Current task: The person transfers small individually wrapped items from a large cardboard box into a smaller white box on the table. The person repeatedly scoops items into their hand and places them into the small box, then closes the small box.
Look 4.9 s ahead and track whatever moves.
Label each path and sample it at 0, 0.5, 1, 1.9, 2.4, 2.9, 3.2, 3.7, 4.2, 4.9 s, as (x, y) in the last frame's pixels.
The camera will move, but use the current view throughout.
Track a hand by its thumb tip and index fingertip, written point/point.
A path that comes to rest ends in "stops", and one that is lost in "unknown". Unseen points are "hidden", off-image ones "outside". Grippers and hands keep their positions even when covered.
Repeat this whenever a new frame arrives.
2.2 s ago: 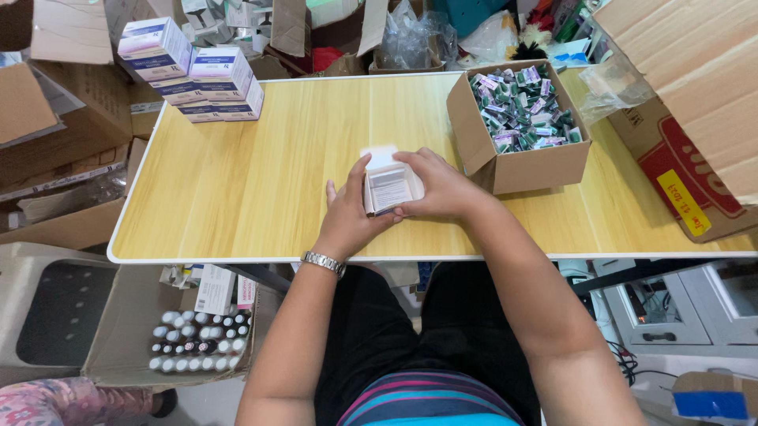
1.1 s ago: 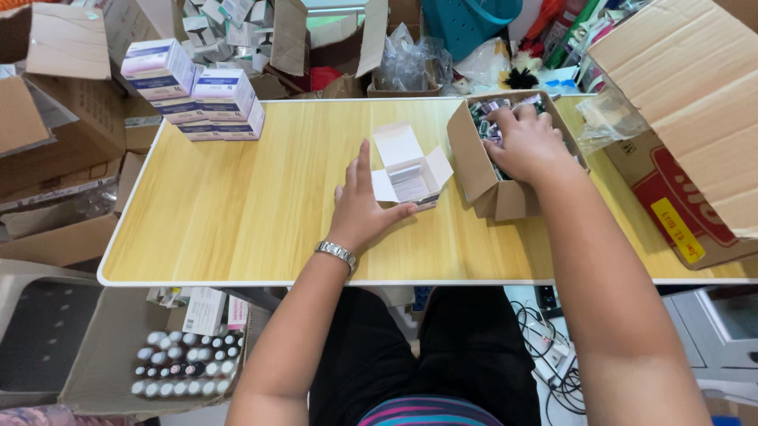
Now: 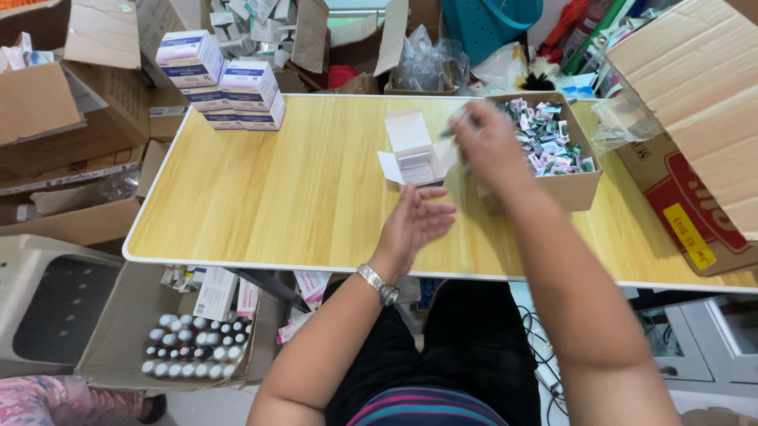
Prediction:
handful of green and lilac wrapped packets: (459, 125) (403, 206) (390, 205) (397, 204) (400, 203) (395, 204) (393, 205) (394, 207) stops
left hand: (409, 179)/(449, 191) (403, 189)/(425, 189) (393, 183)/(409, 182) (385, 177)/(402, 175) (389, 182)/(402, 179) (384, 183)/(400, 174) (381, 184)/(394, 174) (383, 186)/(403, 176) (386, 187)/(403, 182) (387, 187)/(410, 176)
right hand: (453, 123)/(455, 130) (393, 213)/(400, 203) (389, 201)/(382, 187) (385, 197)/(367, 186) (450, 181)/(442, 175) (446, 199)/(440, 174) (441, 211)/(436, 208) (408, 154)/(407, 148) (399, 182)/(399, 176) (429, 118)/(423, 120)

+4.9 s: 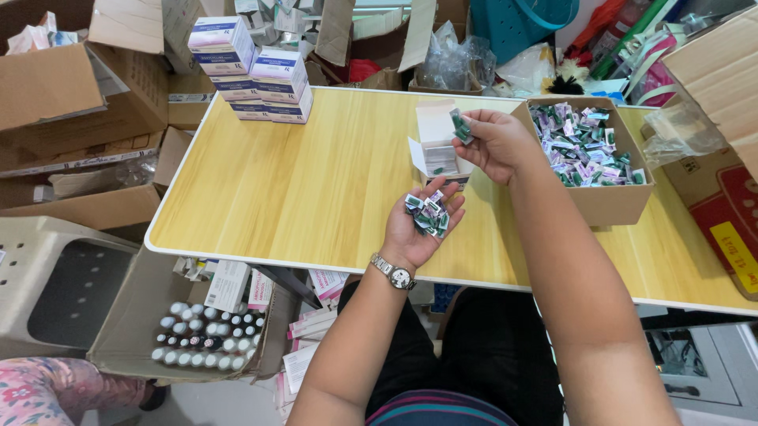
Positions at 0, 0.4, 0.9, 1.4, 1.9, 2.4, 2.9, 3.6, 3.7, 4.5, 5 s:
right hand: (468, 117)/(461, 119) (455, 127)/(455, 127) (424, 204)/(422, 185) (443, 159)/(447, 145) (430, 192)/(429, 185) (433, 204)/(431, 199) (437, 192)/(438, 187) (448, 173)/(450, 173) (454, 154)/(456, 147) (433, 184)/(438, 160) (443, 143)/(443, 136)

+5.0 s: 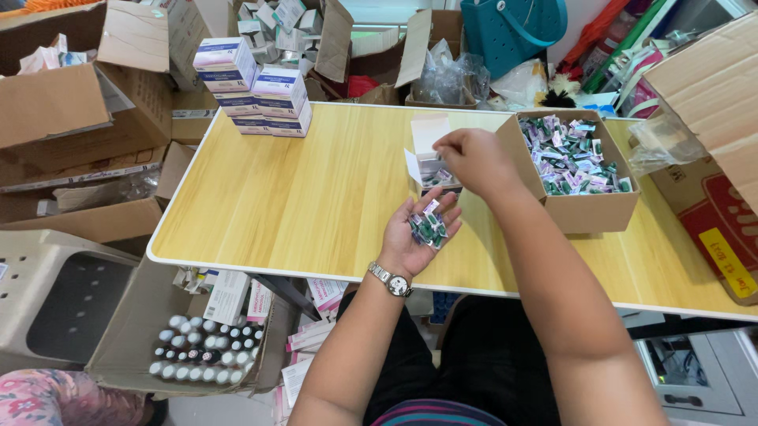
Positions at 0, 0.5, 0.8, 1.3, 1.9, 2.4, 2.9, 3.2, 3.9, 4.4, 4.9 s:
handful of green and lilac wrapped packets: (428, 225) (428, 233) (429, 231) (421, 221) (416, 217) (413, 217) (413, 218) (415, 220) stops
left hand: (411, 197)/(441, 187) (411, 199)/(436, 198) (411, 197)/(440, 194) (403, 198)/(426, 185) (393, 201)/(414, 186) (391, 201)/(412, 184) (391, 203)/(413, 185) (392, 202)/(415, 184) (395, 201)/(416, 184) (395, 201)/(419, 185) (399, 200)/(425, 182)
right hand: (439, 153)/(439, 146) (419, 229)/(419, 217) (423, 212)/(423, 208) (438, 219)/(451, 198) (448, 168)/(455, 155) (438, 192)/(440, 183) (428, 226)/(433, 212) (436, 178)/(443, 161) (432, 208)/(427, 200) (440, 168)/(441, 153) (420, 201)/(423, 195)

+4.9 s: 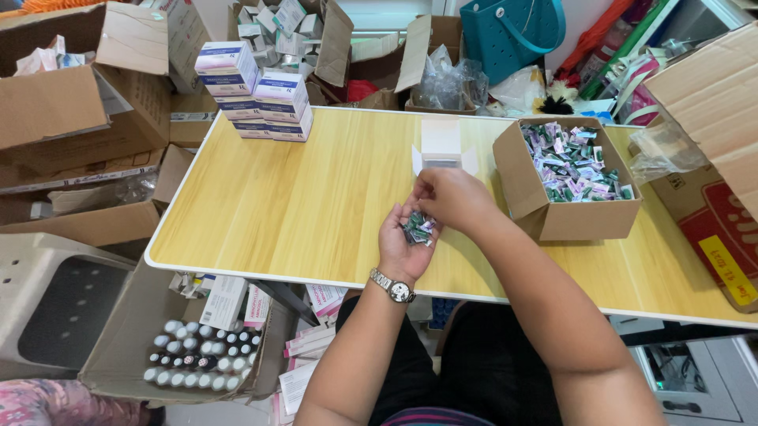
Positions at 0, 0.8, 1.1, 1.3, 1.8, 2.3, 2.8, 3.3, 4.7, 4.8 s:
left hand: (398, 204)/(425, 185) (393, 200)/(413, 182) (393, 204)/(415, 186) (394, 201)/(417, 183) (393, 204)/(417, 184) (392, 204)/(416, 185) (389, 199)/(410, 183) (392, 205)/(413, 190) (377, 200)/(425, 182) (375, 198)/(423, 180)
right hand: (419, 204)/(422, 198) (436, 207)/(437, 204) (441, 177)/(442, 172) (430, 225)/(422, 213) (425, 202)/(422, 184) (440, 164)/(443, 152) (425, 214)/(422, 205) (448, 150)/(453, 152) (425, 229)/(413, 206) (429, 223)/(421, 210)

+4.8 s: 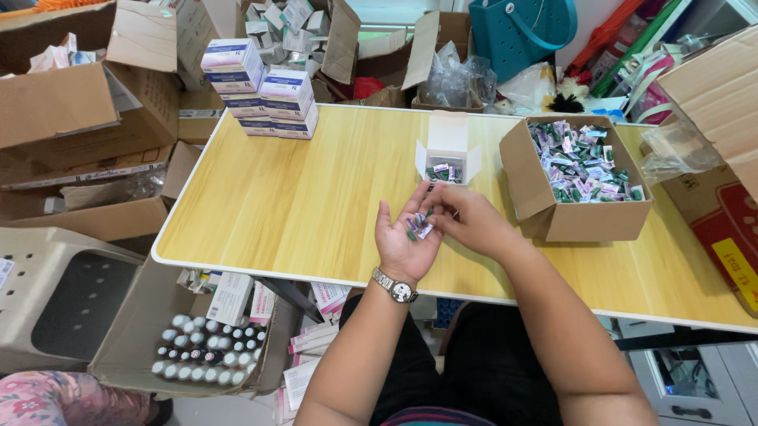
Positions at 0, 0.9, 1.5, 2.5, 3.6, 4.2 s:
left hand: (380, 195)/(428, 178) (383, 202)/(426, 189) (384, 202)/(421, 188) (406, 207)/(412, 221) (501, 125)/(506, 115) (580, 207)/(595, 182)
right hand: (434, 222)/(426, 208) (423, 239)/(418, 218) (464, 198)/(457, 199) (430, 160)/(435, 149) (496, 170)/(489, 167) (434, 215)/(428, 186)

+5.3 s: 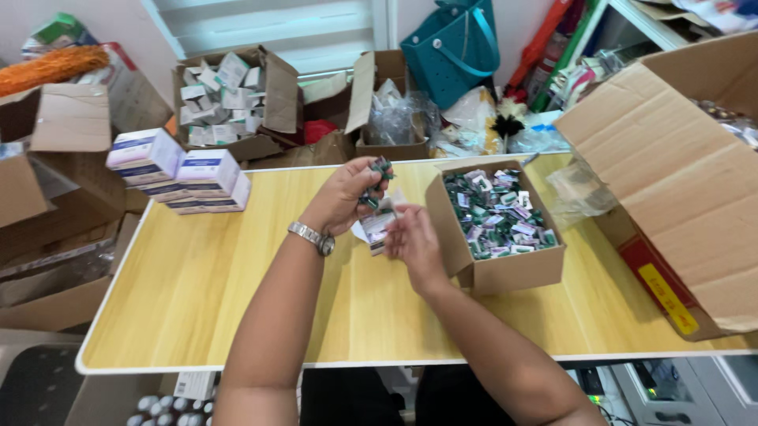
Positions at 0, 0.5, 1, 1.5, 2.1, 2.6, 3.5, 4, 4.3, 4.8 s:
small white flip-top box: (379, 227) (355, 227) stops
handful of green and lilac wrapped packets: (375, 183) (369, 199) (366, 211) (356, 216) (354, 221) (352, 214) (358, 202) stops
left hand: (380, 172)/(388, 171) (374, 192)/(382, 188) (374, 208)/(379, 212) (364, 203)/(373, 208) (365, 205)/(373, 214) (351, 187)/(372, 191) (351, 180)/(363, 186) stops
right hand: (413, 213)/(398, 210) (390, 190)/(388, 177) (380, 195)/(380, 191) (389, 200)/(387, 195) (373, 211)/(368, 200) (379, 206)/(381, 189) (371, 208)/(380, 196) (383, 201)/(387, 193) (365, 218)/(365, 208) (383, 203)/(380, 194)

